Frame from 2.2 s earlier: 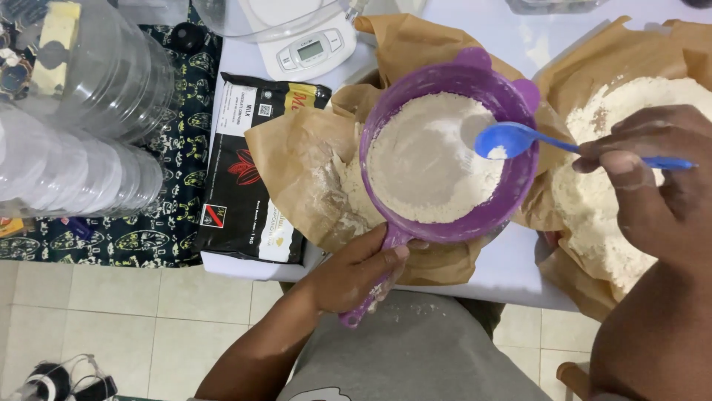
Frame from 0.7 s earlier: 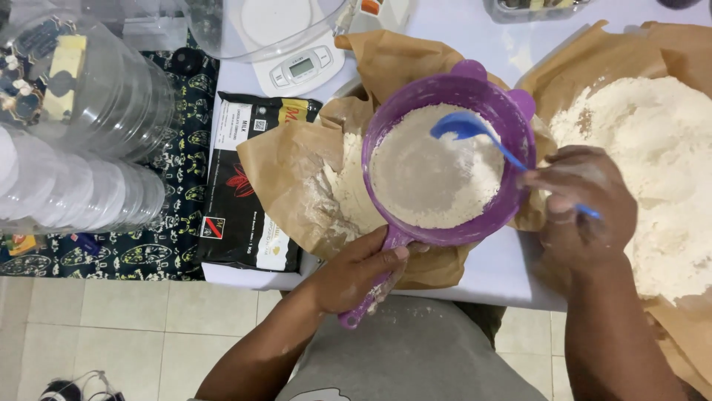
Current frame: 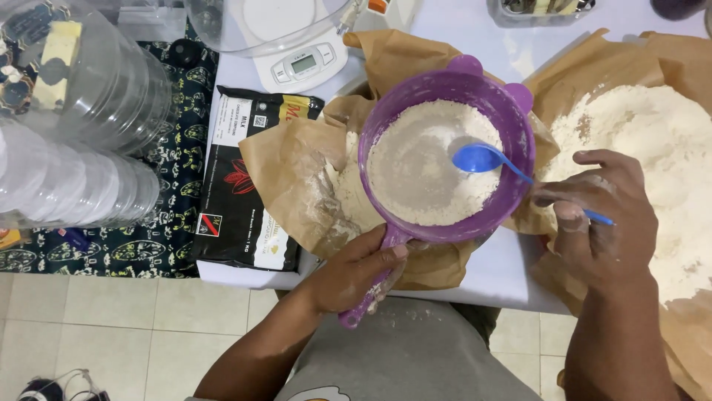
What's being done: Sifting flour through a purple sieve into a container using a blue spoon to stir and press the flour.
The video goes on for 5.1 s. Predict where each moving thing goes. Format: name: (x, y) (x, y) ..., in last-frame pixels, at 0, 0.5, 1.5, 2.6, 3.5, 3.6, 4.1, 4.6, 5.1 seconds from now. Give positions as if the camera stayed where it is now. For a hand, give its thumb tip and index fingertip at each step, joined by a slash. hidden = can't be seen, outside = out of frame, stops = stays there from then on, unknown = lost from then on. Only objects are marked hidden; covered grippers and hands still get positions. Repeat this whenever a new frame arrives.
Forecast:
purple plastic sieve: (443, 159) (444, 161) (444, 162) (449, 165) (446, 163) (445, 163) (453, 168) (443, 165) (424, 142)
blue plastic spoon: (521, 175) (506, 191) (517, 185) (503, 172) (555, 153) (556, 155) (516, 146) (508, 162) (494, 183)
left hand: (403, 245)/(426, 218) (408, 245)/(430, 219) (403, 249)/(427, 228) (401, 249)/(423, 238) (405, 249)/(428, 234) (405, 249)/(427, 228) (410, 257)/(433, 234) (401, 252)/(423, 227) (383, 239)/(401, 219)
right hand: (566, 204)/(541, 197) (569, 168)/(531, 187) (591, 199)/(556, 196) (560, 188)/(536, 186) (649, 156)/(617, 158) (651, 153)/(614, 160) (557, 163)/(535, 159) (553, 186)/(539, 187) (536, 198)/(514, 201)

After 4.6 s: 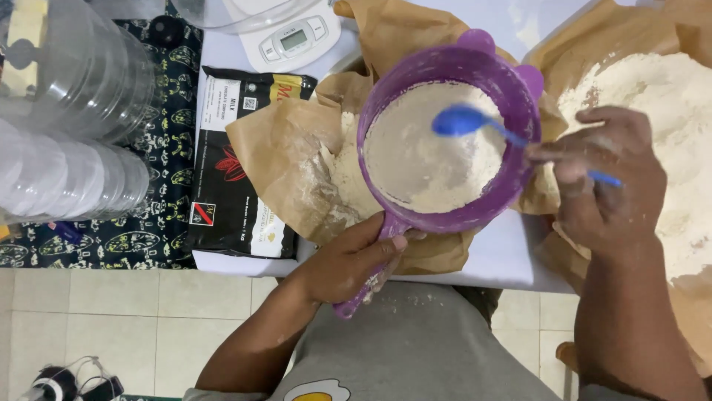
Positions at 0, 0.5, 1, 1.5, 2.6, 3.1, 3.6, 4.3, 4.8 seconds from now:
purple plastic sieve: (444, 144) (423, 119) (428, 122) (451, 141) (447, 131) (448, 136) (440, 137) (439, 142) (446, 145)
blue plastic spoon: (514, 138) (499, 162) (512, 126) (468, 161) (504, 158) (490, 171) (491, 152) (462, 163) (484, 152)
left hand: (401, 237)/(423, 210) (381, 224)/(401, 203) (389, 228)/(406, 206) (409, 235)/(427, 200) (401, 235)/(424, 207) (408, 243)/(426, 207) (405, 233)/(425, 200) (410, 238)/(426, 200) (410, 239)/(432, 228)
right hand: (562, 164)/(546, 164) (545, 177)/(520, 181) (545, 159)/(519, 146) (523, 163)/(487, 171) (556, 197)/(523, 182) (530, 205)/(509, 203) (526, 177)/(505, 179) (483, 171)/(485, 183) (522, 157)/(492, 165)

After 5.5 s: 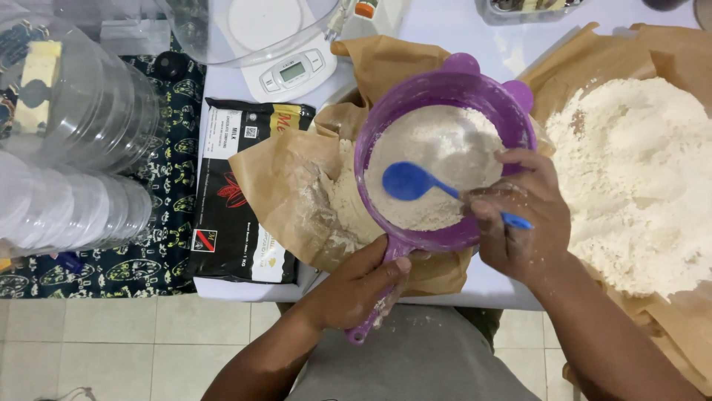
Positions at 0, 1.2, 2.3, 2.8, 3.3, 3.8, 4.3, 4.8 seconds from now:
purple plastic sieve: (442, 165) (418, 161) (421, 168) (433, 172) (438, 165) (435, 148) (426, 139) (422, 141)
blue plastic spoon: (451, 190) (461, 189) (489, 171) (435, 189) (431, 193) (482, 130) (490, 129) (478, 150)
left hand: (406, 259)/(424, 227) (395, 254)/(415, 227) (395, 256)/(415, 233) (405, 263)/(424, 240) (405, 255)/(420, 231) (409, 255)/(404, 259) (406, 255)/(397, 257) (413, 250)/(399, 263)
right hand: (489, 207)/(471, 204) (459, 185)/(445, 176) (481, 167)/(475, 167) (430, 183)/(425, 180) (425, 195)/(413, 188) (482, 112)/(473, 118) (491, 117)/(486, 114) (492, 155)/(471, 145)

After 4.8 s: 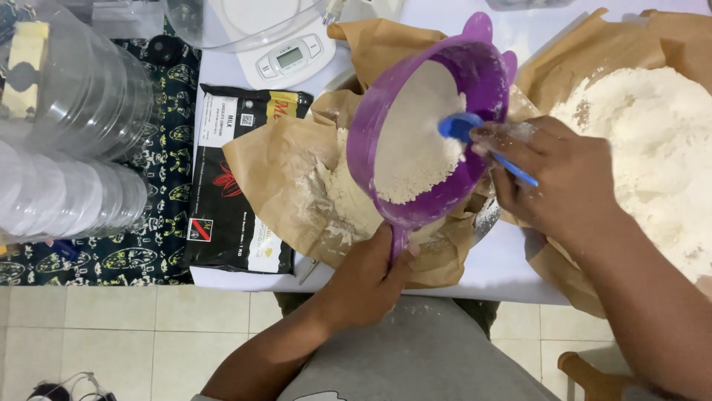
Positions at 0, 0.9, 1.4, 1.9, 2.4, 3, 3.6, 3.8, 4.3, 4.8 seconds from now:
purple plastic sieve: (426, 136) (438, 135) (429, 139) (447, 144) (436, 138) (430, 138) (441, 137) (446, 130) (435, 126) (416, 126)
blue plastic spoon: (484, 146) (498, 167) (496, 165) (448, 136) (481, 114) (506, 124) (473, 158) (443, 144) (451, 135) (490, 144)
left hand: (416, 249)/(401, 261) (413, 243)/(426, 237) (408, 245)/(430, 227) (416, 249)/(421, 252) (406, 240)/(425, 234) (402, 242)/(416, 239) (418, 246)/(406, 264) (416, 247)/(416, 246) (402, 243)/(417, 228) (392, 245)/(402, 237)
right hand: (499, 151)/(477, 141) (482, 167)/(474, 163) (482, 172)/(479, 167) (432, 138)/(430, 137) (459, 117)/(455, 111) (504, 120)/(485, 117) (454, 161)/(450, 155) (418, 148)/(419, 145) (431, 138)/(428, 126) (483, 138)/(472, 142)

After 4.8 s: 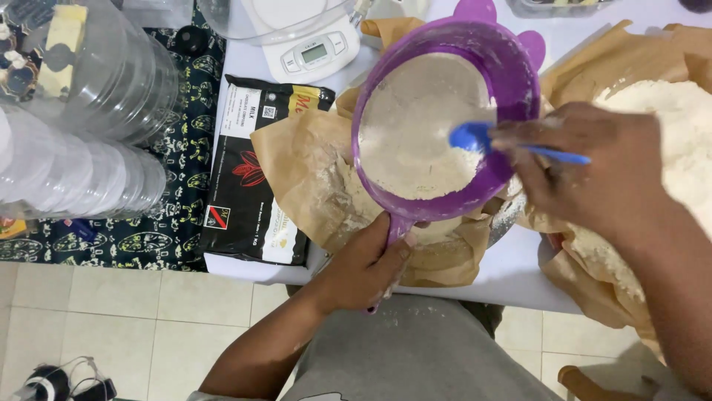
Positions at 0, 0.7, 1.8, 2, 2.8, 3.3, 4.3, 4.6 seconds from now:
purple plastic sieve: (441, 124) (448, 123) (450, 114) (457, 117) (436, 77) (448, 100) (450, 115) (446, 121)
blue plastic spoon: (514, 145) (510, 167) (500, 158) (453, 168) (530, 85) (461, 101) (494, 137) (518, 104)
left hand: (410, 240)/(419, 234) (419, 232)/(438, 214) (414, 226)/(435, 210) (430, 218)/(447, 197) (384, 178)/(403, 179) (398, 195)/(417, 196) (402, 219)/(421, 218) (402, 227)/(421, 225)
right hand: (507, 139)/(496, 142) (496, 170)/(485, 169) (505, 150)/(486, 156) (442, 165)/(434, 163) (531, 84)/(505, 79) (444, 98)/(442, 92) (474, 134)/(469, 129) (503, 97)/(497, 95)

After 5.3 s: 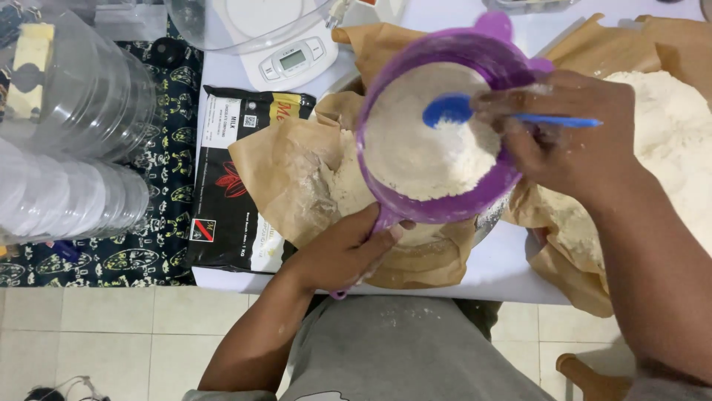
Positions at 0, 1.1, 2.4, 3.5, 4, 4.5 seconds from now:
purple plastic sieve: (444, 130) (421, 111) (419, 101) (436, 114) (452, 121) (441, 113)
blue plastic spoon: (506, 115) (470, 158) (484, 140) (511, 123) (451, 151) (497, 157)
left hand: (395, 230)/(410, 223) (387, 211)/(402, 212) (380, 210)/(401, 209) (397, 218)/(414, 214) (412, 224)/(423, 210) (412, 229)/(412, 232)
right hand: (484, 107)/(479, 111) (469, 156)/(452, 154) (466, 140)/(457, 136) (489, 123)/(487, 120) (442, 150)/(432, 147) (496, 144)/(482, 150)

